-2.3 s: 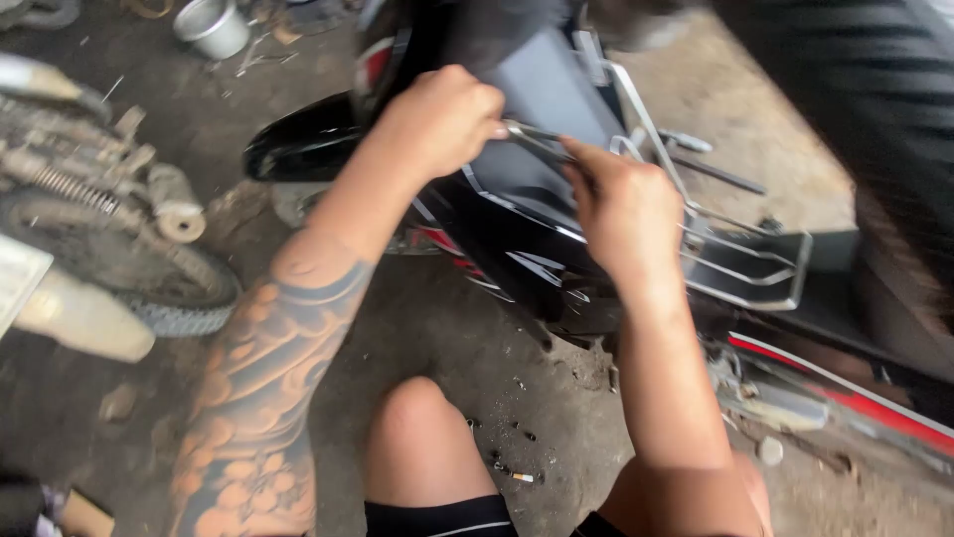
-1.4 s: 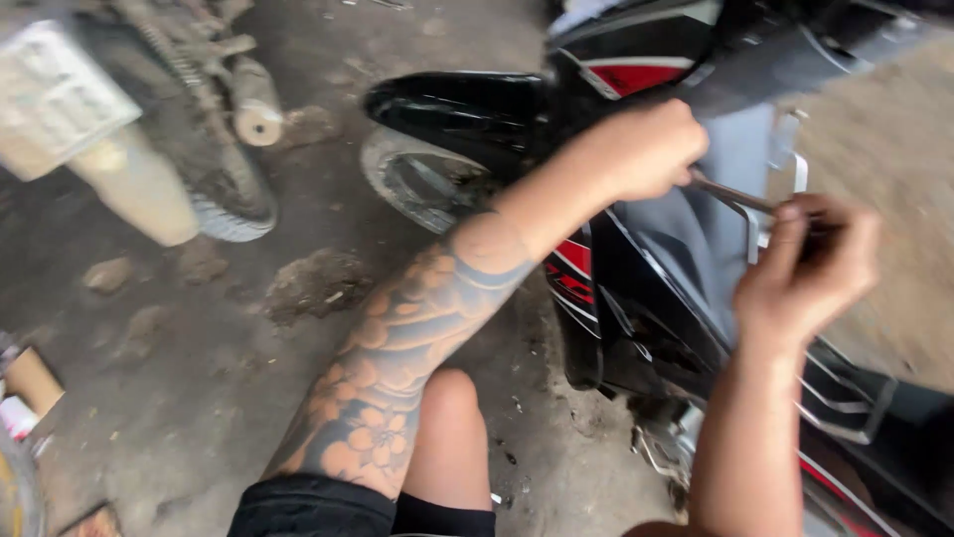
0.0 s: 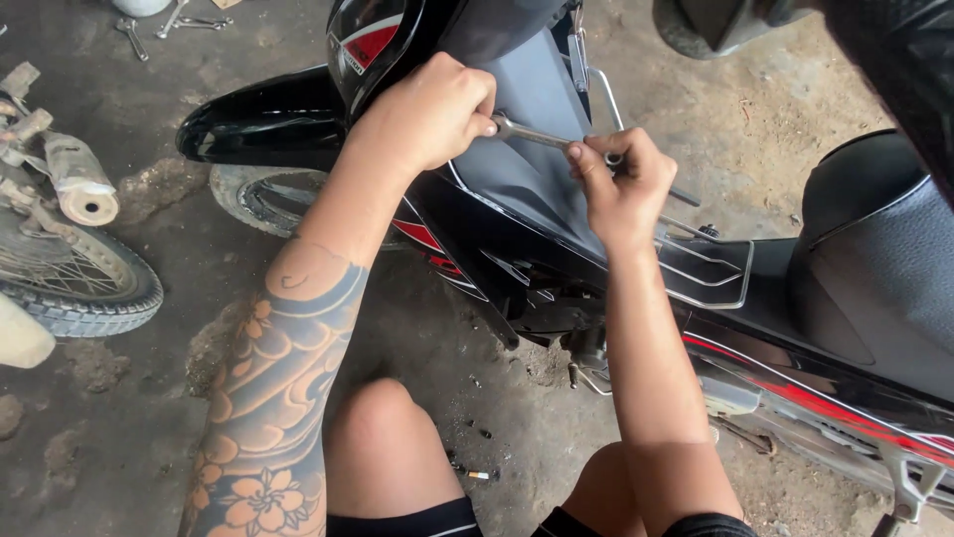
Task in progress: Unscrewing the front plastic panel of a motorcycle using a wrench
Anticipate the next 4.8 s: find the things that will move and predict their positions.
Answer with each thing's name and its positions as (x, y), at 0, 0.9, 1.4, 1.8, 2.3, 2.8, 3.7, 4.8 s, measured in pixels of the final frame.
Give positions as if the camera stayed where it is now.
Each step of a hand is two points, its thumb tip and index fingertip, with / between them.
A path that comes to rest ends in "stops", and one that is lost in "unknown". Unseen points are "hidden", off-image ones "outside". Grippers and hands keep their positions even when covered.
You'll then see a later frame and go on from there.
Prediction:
silver open-end socket wrench: (555, 142) (552, 167) (552, 146) (546, 114) (561, 153) (555, 153) (559, 136) (565, 135)
left hand: (488, 126)/(476, 126) (481, 147)/(467, 127) (487, 129)/(472, 126) (490, 126)/(470, 127) (486, 138)/(471, 133) (490, 134)/(473, 131) (478, 143)/(467, 130) (494, 147)/(478, 131)
right hand: (574, 141)/(593, 156) (553, 172)/(580, 170) (555, 153)/(592, 168) (553, 98)/(584, 100) (567, 167)/(612, 161) (564, 171)/(609, 181) (566, 140)/(617, 158) (569, 124)/(618, 149)

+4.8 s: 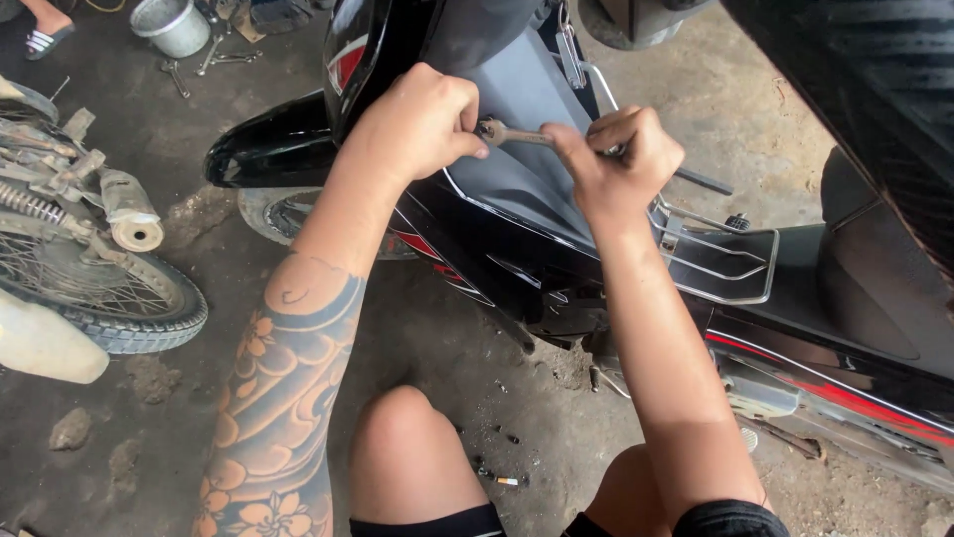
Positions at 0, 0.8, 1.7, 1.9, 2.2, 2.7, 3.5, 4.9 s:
silver open-end socket wrench: (544, 139) (516, 106) (542, 140) (545, 146) (520, 96) (521, 101) (541, 137) (544, 139)
left hand: (482, 155)/(465, 141) (482, 143)/(461, 137) (483, 141)/(467, 137) (487, 135)/(465, 129) (488, 134)/(473, 126) (485, 141)/(470, 135) (474, 154)/(465, 142) (479, 144)/(468, 143)
right hand: (547, 127)/(601, 148) (525, 70)/(501, 26) (558, 100)/(590, 134) (550, 160)/(562, 140) (518, 115)/(538, 91) (497, 167)/(545, 90) (551, 133)/(548, 147) (543, 131)/(558, 138)

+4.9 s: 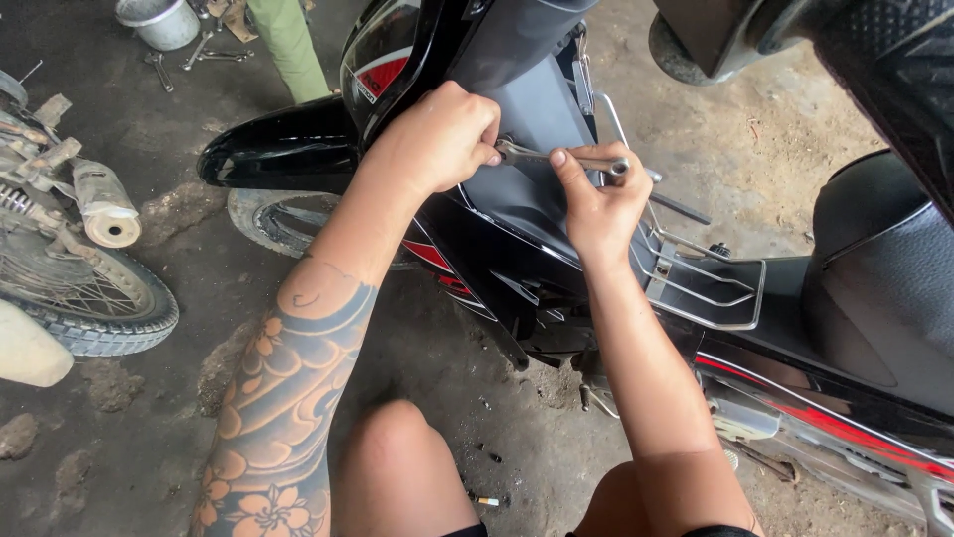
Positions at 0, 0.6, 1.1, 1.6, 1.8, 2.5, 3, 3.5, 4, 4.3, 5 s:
silver open-end socket wrench: (558, 158) (561, 158) (500, 92) (607, 161) (576, 165) (567, 157) (558, 172) (523, 127) (556, 165) (560, 161) (552, 167)
left hand: (492, 159)/(481, 157) (495, 145)/(481, 150) (486, 178)/(482, 158) (509, 154)/(492, 155) (500, 152)/(486, 164) (496, 160)/(485, 165) (494, 149)/(487, 160) (488, 148)/(467, 159) (494, 160)/(480, 160) (492, 149)/(485, 161) (487, 139)/(462, 150)
right hand: (557, 151)/(571, 158) (555, 150)/(568, 167) (493, 105)/(506, 117) (611, 149)/(602, 151) (579, 159)/(572, 160) (565, 148)/(557, 160) (563, 169)/(576, 161) (497, 104)/(518, 94) (577, 158)/(593, 161) (579, 156)/(592, 154) (564, 170)/(575, 166)

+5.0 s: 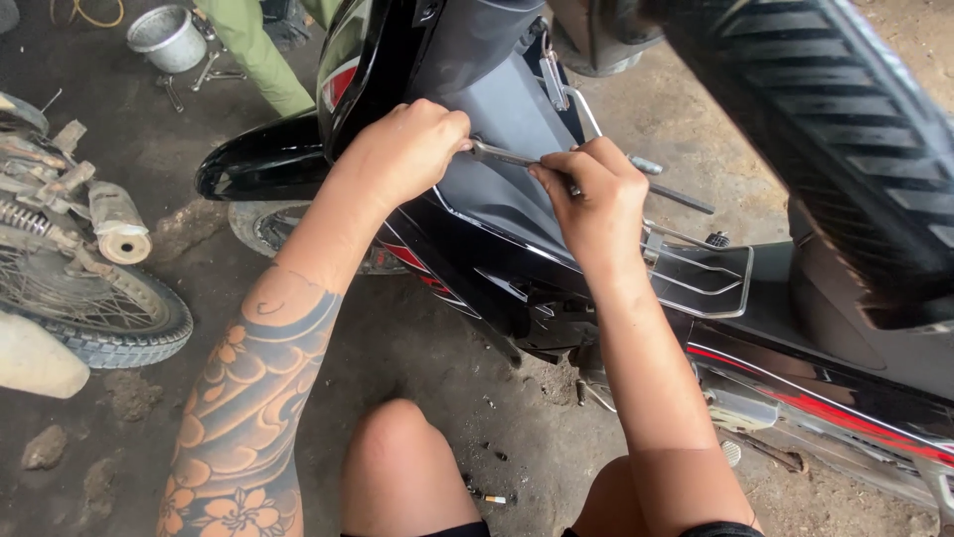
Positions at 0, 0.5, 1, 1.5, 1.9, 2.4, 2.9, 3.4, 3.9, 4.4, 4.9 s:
silver open-end socket wrench: (522, 163) (470, 125) (531, 154) (528, 160) (534, 163) (547, 144) (441, 85) (476, 152) (476, 153) (526, 159) (533, 171)
left hand: (462, 139)/(439, 151) (461, 153)/(438, 148) (469, 162)/(440, 151) (472, 167)/(448, 161) (477, 162)/(465, 158) (522, 168)/(513, 164) (485, 159)/(477, 142) (451, 169)/(449, 162) (459, 159)/(460, 159) (453, 157)/(456, 157) (460, 162)/(462, 164)
right hand: (534, 165)/(543, 161) (466, 118)/(450, 101) (544, 145)/(568, 164) (537, 158)/(568, 171) (535, 160)/(568, 166) (554, 138)/(548, 136) (433, 90)/(444, 95) (519, 171)/(512, 141) (490, 163)/(493, 154) (543, 154)/(563, 156) (577, 169)/(584, 178)

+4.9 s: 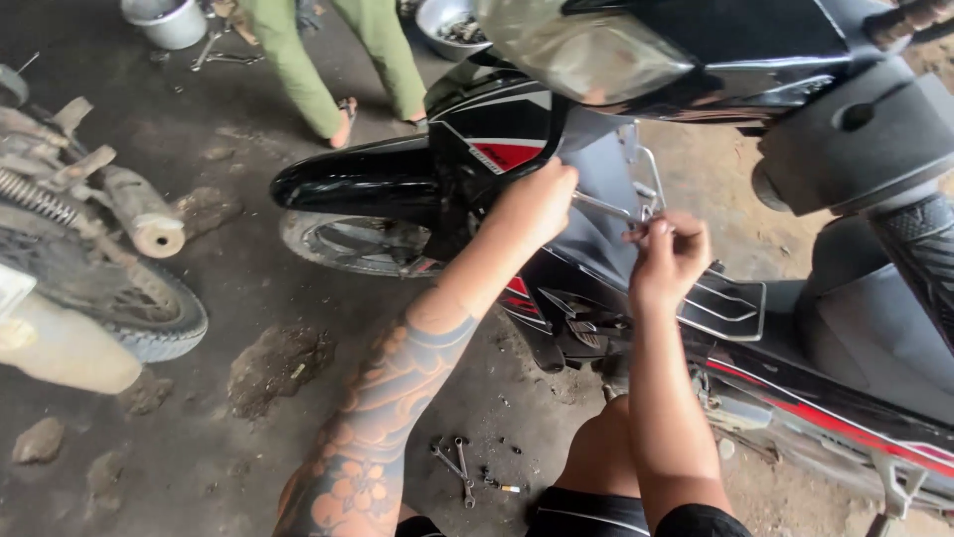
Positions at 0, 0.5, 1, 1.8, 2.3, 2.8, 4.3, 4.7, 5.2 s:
silver open-end socket wrench: (619, 213) (585, 176) (613, 218) (618, 189) (605, 230) (617, 189) (618, 178) (615, 212) (594, 174)
right hand: (660, 217)/(663, 223) (576, 161)/(593, 148) (649, 227)/(656, 232) (654, 185)/(665, 186) (647, 258)/(660, 245) (631, 175)/(623, 169) (655, 164)/(656, 149) (664, 227)/(664, 214) (593, 156)/(591, 139)

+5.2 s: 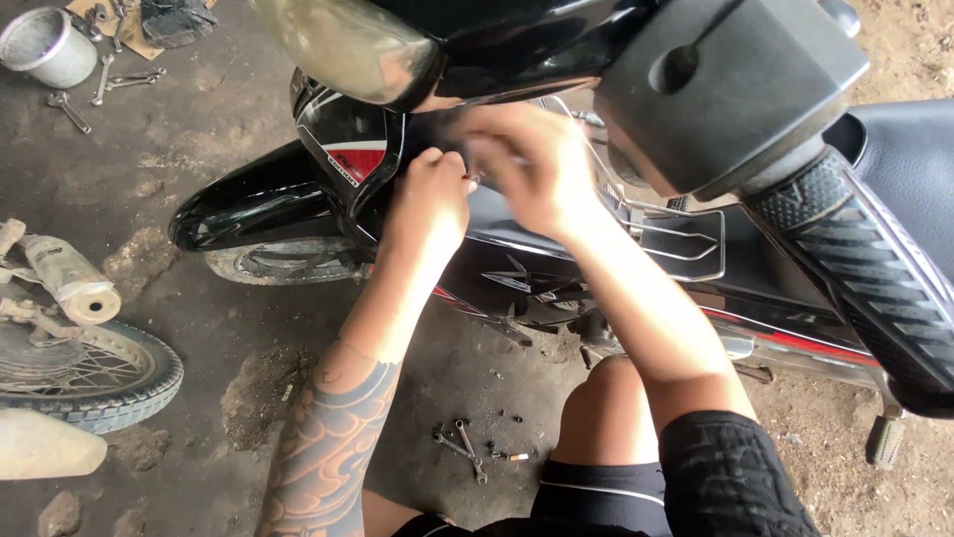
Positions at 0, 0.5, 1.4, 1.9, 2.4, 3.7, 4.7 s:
silver open-end socket wrench: (471, 155) (529, 203) (534, 193) (520, 198) (525, 172) (521, 217) (523, 203)
right hand: (464, 134)/(454, 116) (586, 221)/(579, 211) (586, 213)/(591, 194) (570, 216)/(576, 193) (563, 164)/(580, 142) (571, 238)/(577, 236) (566, 227)/(576, 223)

